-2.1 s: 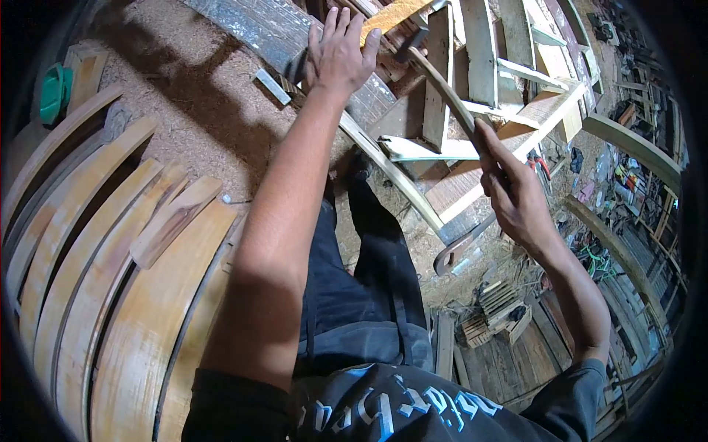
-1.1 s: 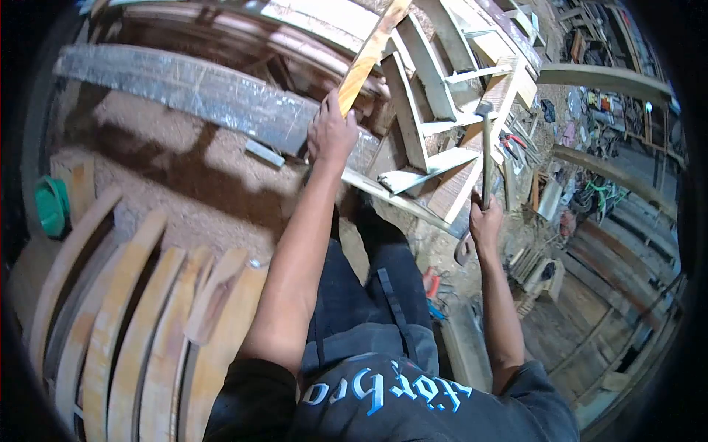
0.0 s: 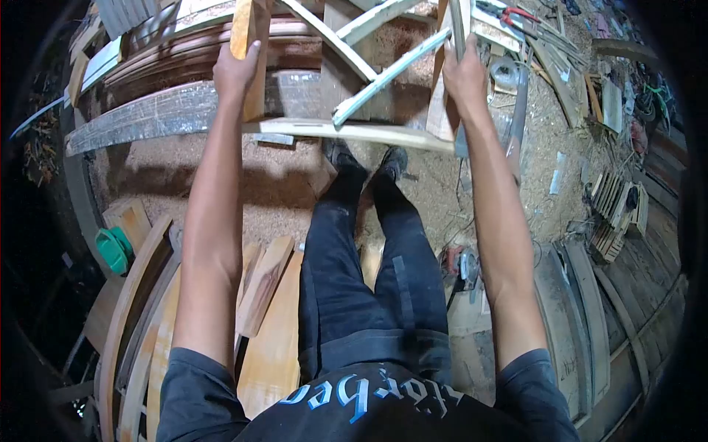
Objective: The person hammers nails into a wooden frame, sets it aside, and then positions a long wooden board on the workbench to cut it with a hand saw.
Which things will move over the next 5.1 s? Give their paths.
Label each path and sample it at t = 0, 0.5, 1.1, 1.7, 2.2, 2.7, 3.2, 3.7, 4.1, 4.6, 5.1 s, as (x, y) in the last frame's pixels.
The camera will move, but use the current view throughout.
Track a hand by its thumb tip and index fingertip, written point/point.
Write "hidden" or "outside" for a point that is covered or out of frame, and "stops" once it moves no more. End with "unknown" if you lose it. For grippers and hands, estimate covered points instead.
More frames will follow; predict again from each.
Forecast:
wooden frame with herringbone slats: (354, 50) (350, 47) (350, 26) (341, 17) outside outside outside outside outside outside outside
hammer with wooden handle: (457, 24) (458, 20) (457, 12) (449, 2) (490, 47) (502, 202) (473, 88) (453, 66) (480, 16) (469, 14) (469, 19)
left hand: (259, 42)/(237, 49) (265, 57)/(232, 40) (249, 59)/(228, 37) (281, 58)/(266, 36) (268, 95)/(265, 110) (333, 181)/(314, 161) (325, 133)/(330, 112) (267, 86)/(234, 78) (257, 20)/(239, 2) (264, 36)/(242, 6) (260, 46)/(244, 16)
right hand: (448, 46)/(473, 33) (451, 46)/(475, 34) (455, 49)/(472, 35) (420, 37)/(440, 42) (471, 102)/(477, 110) (496, 255)/(493, 246) (466, 128)/(464, 128) (447, 98)/(453, 98) (468, 30)/(472, 36) (453, 21)/(460, 26) (450, 33)/(462, 46)

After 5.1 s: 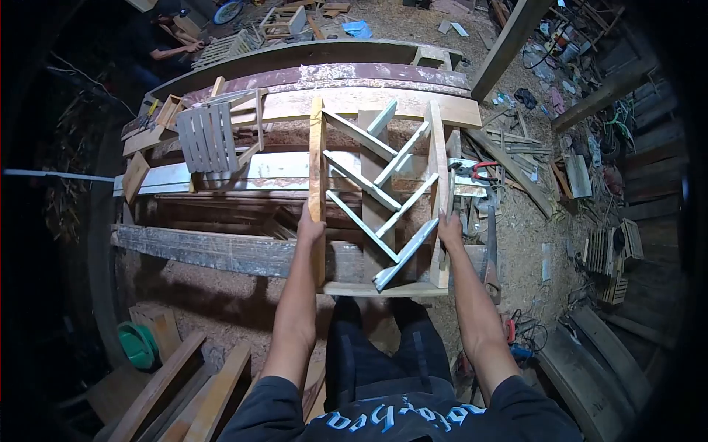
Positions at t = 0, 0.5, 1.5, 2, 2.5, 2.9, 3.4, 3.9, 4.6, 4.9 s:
wooden frame with herringbone slats: (378, 193) (358, 220) (297, 213) (290, 213) (297, 211) stops
hammer with wooden handle: (450, 190) (432, 233) (368, 224) (306, 218) (300, 222) (297, 227) (297, 227) (297, 227) hidden hidden
left hand: (322, 224)/(309, 197) (298, 243)/(291, 216) (247, 231)/(238, 216) (274, 237)/(266, 220) (275, 248)/(271, 231) (302, 298)/(297, 276) (468, 352)/(475, 335) (525, 335)/(531, 317) (588, 255)/(593, 238) (600, 234)/(602, 218)
right hand: (439, 209)/(447, 212) (416, 251)/(426, 254) (354, 238)/(361, 242) (298, 244)/(309, 238) (300, 248)/(310, 241) (402, 324)/(414, 311) (519, 369)/(525, 359) (558, 340)/(561, 331) (609, 264)/(610, 258) (616, 238)/(618, 231)

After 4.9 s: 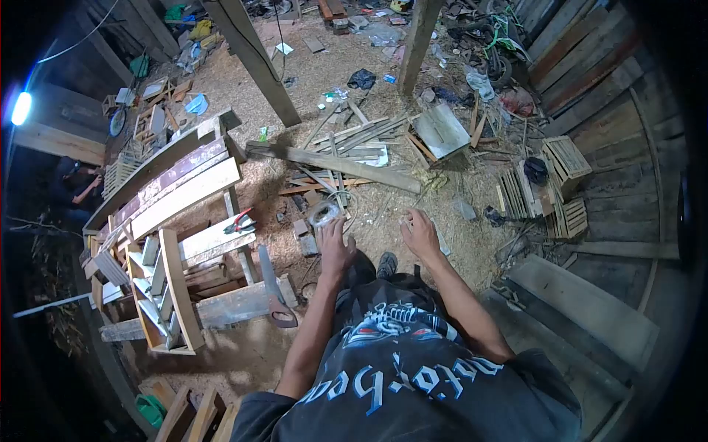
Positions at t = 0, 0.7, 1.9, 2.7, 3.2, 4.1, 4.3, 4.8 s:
long weathered wooden board: (335, 165) (335, 165) (354, 152) (385, 189) (308, 288) (195, 370) (194, 367) (181, 355)
left hand: (350, 236)/(343, 217) (348, 170)/(344, 158) (354, 163)/(357, 146) (406, 207)/(413, 175) (348, 304)/(352, 266) (216, 377)/(199, 356) (214, 374)/(199, 351) (196, 356)/(190, 343)
right hand: (403, 222)/(408, 209) (388, 171)/(394, 162) (393, 173)/(395, 150) (473, 231)/(481, 191) (428, 303)/(431, 266) (258, 389)/(235, 369) (247, 382)/(224, 361) (228, 370)/(209, 349)

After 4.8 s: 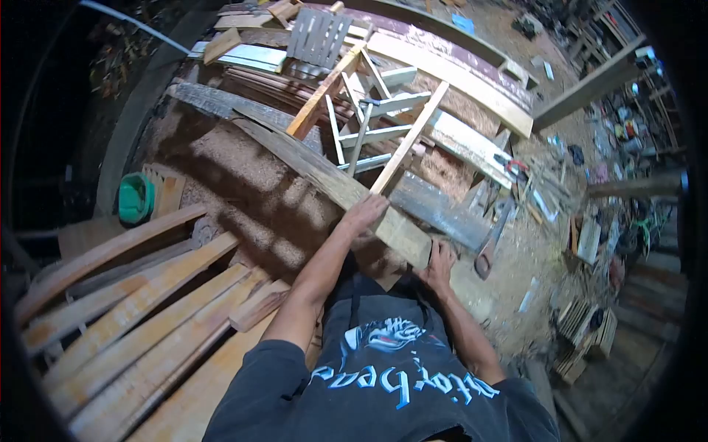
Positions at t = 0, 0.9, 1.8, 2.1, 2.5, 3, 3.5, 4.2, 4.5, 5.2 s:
long weathered wooden board: (360, 204) (315, 161) (336, 144) (341, 146) (338, 147) (342, 155) (349, 167) (352, 178) (345, 174) (331, 158)
left hand: (373, 222)/(388, 204) (327, 192)/(345, 164) (339, 179)/(358, 149) (346, 178)/(359, 145) (349, 184)/(359, 150) (356, 195)/(365, 159) (359, 210)/(370, 172) (336, 187)/(352, 163) (341, 196)/(353, 164) (342, 178)/(352, 160)
right hand: (415, 272)/(434, 238) (379, 223)/(394, 189) (384, 213)/(400, 180) (394, 197)/(405, 163) (385, 205)/(403, 172) (402, 205)/(407, 183) (400, 232)/(412, 203) (421, 218)/(425, 196) (388, 219)/(401, 188) (387, 211)/(397, 183)

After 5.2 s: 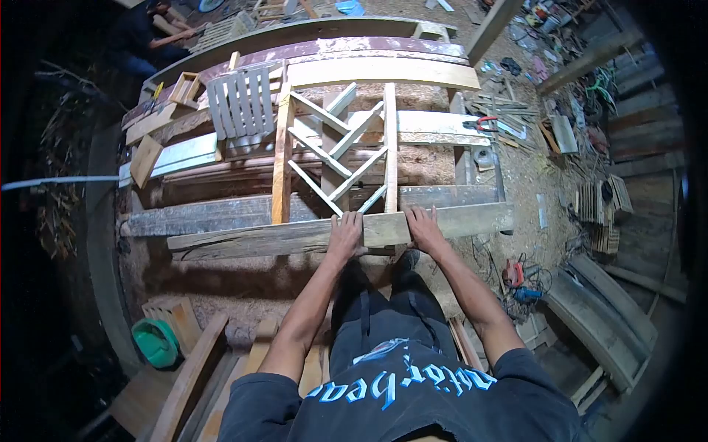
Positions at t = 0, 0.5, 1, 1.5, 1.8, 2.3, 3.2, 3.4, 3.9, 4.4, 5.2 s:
long weathered wooden board: (348, 232) (445, 214) (520, 176) (488, 146) (477, 148) (480, 156) (444, 150) stops
left hand: (359, 236)/(359, 215) (422, 218)/(445, 189) (489, 198)/(512, 178) (461, 168)/(472, 152) (450, 171)/(459, 154) (437, 193)/(441, 175) (285, 221)/(270, 210) (287, 227)/(275, 221) stops
right hand: (412, 237)/(408, 209) (475, 246)/(488, 207) (509, 231)/(530, 204) (469, 193)/(489, 186) (461, 185)/(481, 181) (466, 189)/(482, 179) (385, 230)/(401, 215) (387, 230)/(402, 214) (386, 230)/(405, 214) (386, 229)/(405, 213) (383, 230)/(398, 213)

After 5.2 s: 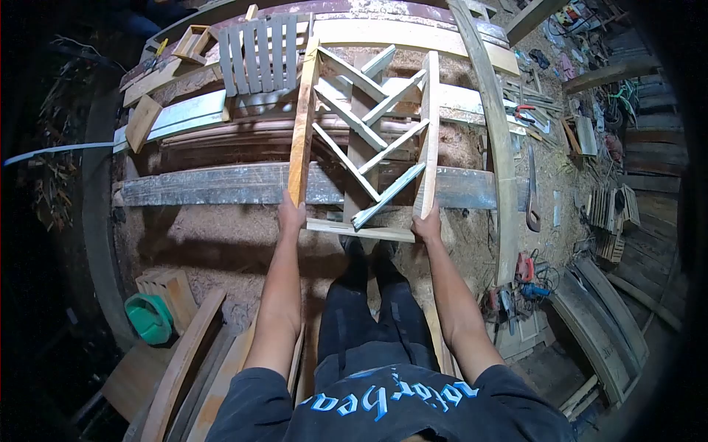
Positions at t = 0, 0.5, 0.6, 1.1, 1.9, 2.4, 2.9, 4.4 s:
wooden frame with herringbone slats: (365, 141) (369, 137) (366, 140) (365, 155) (374, 202) (435, 219) (558, 294) (634, 277)
left hand: (303, 205)/(287, 194) (296, 201)/(286, 192) (295, 208)/(284, 199) (300, 202)/(288, 193) (317, 205)/(308, 195) (342, 241)/(333, 217) (509, 307)/(526, 278) (639, 275)/(637, 248)
right hand: (414, 213)/(432, 196) (419, 215)/(429, 198) (421, 222)/(432, 206) (426, 187)/(440, 184) (436, 219)/(448, 194) (493, 299)/(514, 285) (563, 362)/(576, 356) (609, 328)/(612, 329)

